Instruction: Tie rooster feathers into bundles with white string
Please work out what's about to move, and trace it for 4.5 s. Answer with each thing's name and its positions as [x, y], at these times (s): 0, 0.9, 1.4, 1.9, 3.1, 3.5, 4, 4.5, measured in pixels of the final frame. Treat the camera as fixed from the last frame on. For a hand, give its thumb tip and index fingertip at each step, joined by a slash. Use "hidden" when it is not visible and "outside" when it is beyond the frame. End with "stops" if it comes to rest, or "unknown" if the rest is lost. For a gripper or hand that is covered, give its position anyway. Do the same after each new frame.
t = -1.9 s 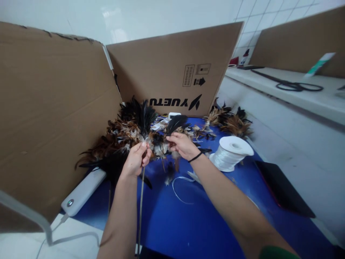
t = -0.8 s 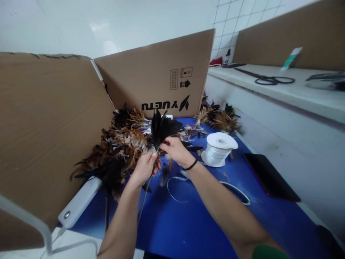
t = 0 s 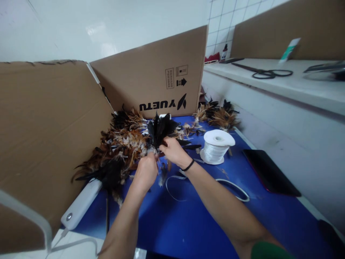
black feather bundle on a stick: [158, 135] [157, 135] [157, 136] [156, 136] [163, 134] [163, 135] [165, 136] [166, 136]

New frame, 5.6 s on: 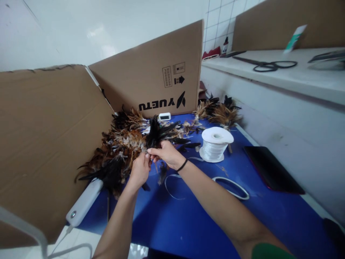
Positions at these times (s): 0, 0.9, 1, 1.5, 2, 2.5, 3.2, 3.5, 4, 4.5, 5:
black feather bundle on a stick: [156, 137] [148, 133] [150, 133] [163, 138] [164, 138] [167, 138] [168, 138] [167, 139] stops
left hand: [150, 154]/[150, 161] [153, 146]/[152, 154] [154, 146]/[153, 153] [166, 150]/[165, 156] [167, 151]/[168, 158] [167, 150]/[167, 159] [169, 155]/[166, 161] stops
right hand: [147, 152]/[151, 152] [170, 159]/[170, 156] [179, 161]/[177, 159] [171, 154]/[170, 154] [165, 151]/[168, 154] [165, 151]/[169, 154] [167, 149]/[171, 154] [168, 150]/[171, 153] [167, 152]/[173, 154] [166, 152]/[169, 152] [167, 152]/[168, 152]

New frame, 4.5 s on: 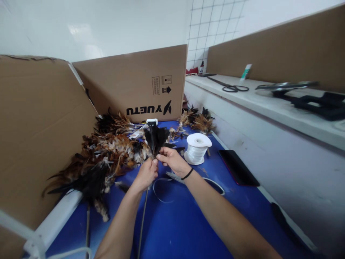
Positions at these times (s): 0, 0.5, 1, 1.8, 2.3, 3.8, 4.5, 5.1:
black feather bundle on a stick: [155, 142] [154, 143] [156, 142] [142, 143] [143, 144] [148, 140] [159, 152] [157, 155]
piece of white string: [154, 184] [154, 184] [154, 184] [154, 184] [154, 185] [156, 154] [156, 167] [163, 178]
white-handled scissors: [193, 181] [193, 181] [193, 181] [192, 185] [202, 186] stops
left hand: [159, 159]/[156, 165] [157, 160]/[155, 167] [159, 159]/[156, 167] [145, 154]/[140, 162] [145, 157]/[141, 165] [150, 154]/[144, 161] [157, 169]/[152, 178] [155, 170]/[154, 178]
right hand: [156, 156]/[159, 156] [156, 156]/[158, 156] [156, 156]/[158, 156] [187, 183]/[180, 176] [162, 180]/[164, 179] [161, 151]/[161, 152] [162, 169]/[163, 173] [173, 173]/[175, 179]

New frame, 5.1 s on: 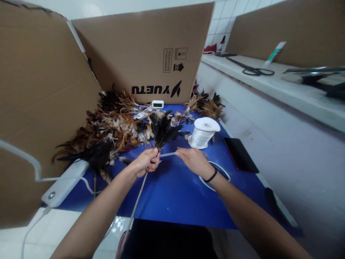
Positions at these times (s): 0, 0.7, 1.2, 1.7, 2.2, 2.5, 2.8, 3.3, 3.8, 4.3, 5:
black feather bundle on a stick: [162, 134] [167, 134] [171, 138] [171, 139] [171, 139] [174, 139] stops
piece of white string: [168, 155] [172, 162] [174, 176] stops
left hand: [160, 148]/[158, 156] [162, 148]/[161, 156] [165, 153]/[163, 161] [160, 146]/[168, 162] [161, 146]/[170, 163] [166, 151]/[167, 159] [167, 153]/[162, 158] [166, 153]/[165, 161] [164, 153]/[164, 157] [162, 151]/[164, 160] [163, 154]/[162, 158]
right hand: [177, 153]/[178, 159] [167, 150]/[167, 155] [163, 150]/[165, 157] [163, 151]/[171, 159] [161, 153]/[167, 159] [164, 150]/[169, 155] [164, 150]/[168, 155] [166, 152]/[166, 154] [166, 153]/[167, 154] stops

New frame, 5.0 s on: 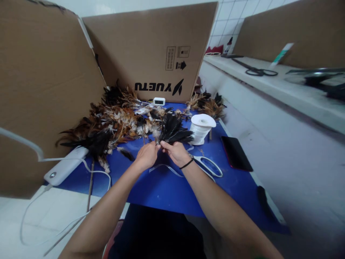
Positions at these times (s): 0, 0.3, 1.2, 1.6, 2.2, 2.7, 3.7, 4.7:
black feather bundle on a stick: [170, 132] [168, 132] [166, 133] [166, 133] [164, 133] [163, 130] [160, 130] [161, 134]
left hand: [158, 146]/[157, 150] [157, 146]/[155, 152] [155, 150]/[154, 154] [154, 148]/[153, 153] [160, 149]/[154, 154] [159, 149]/[151, 153] [157, 149]/[150, 154] [151, 155]/[150, 156]
right hand: [160, 143]/[162, 143] [159, 145]/[162, 141] [157, 147]/[160, 144] [157, 147]/[160, 144] [155, 147]/[159, 146] [156, 147]/[158, 145] [156, 146]/[157, 146] [151, 146]/[155, 151]

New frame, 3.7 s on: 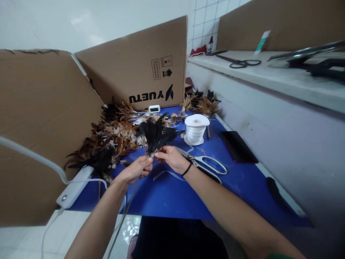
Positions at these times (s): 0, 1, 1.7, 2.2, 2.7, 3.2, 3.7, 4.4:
black feather bundle on a stick: [156, 139] [159, 142] [152, 141] [148, 140] [150, 141] [160, 145] [160, 145] [163, 144]
piece of white string: [167, 172] [167, 172] [167, 172] [167, 172] [164, 191] [165, 168] [158, 164] [159, 168]
left hand: [156, 158]/[151, 164] [153, 163]/[152, 165] [147, 158]/[144, 165] [148, 155]/[143, 163] [148, 157]/[143, 165] [157, 159]/[155, 168] [157, 160]/[155, 167] [160, 160]/[157, 169]
right hand: [154, 155]/[156, 154] [151, 155]/[155, 159] [155, 171]/[157, 168] [163, 170]/[163, 169] [173, 190]/[174, 185] [171, 162]/[171, 161] [168, 158]/[166, 154] [168, 159]/[166, 155]

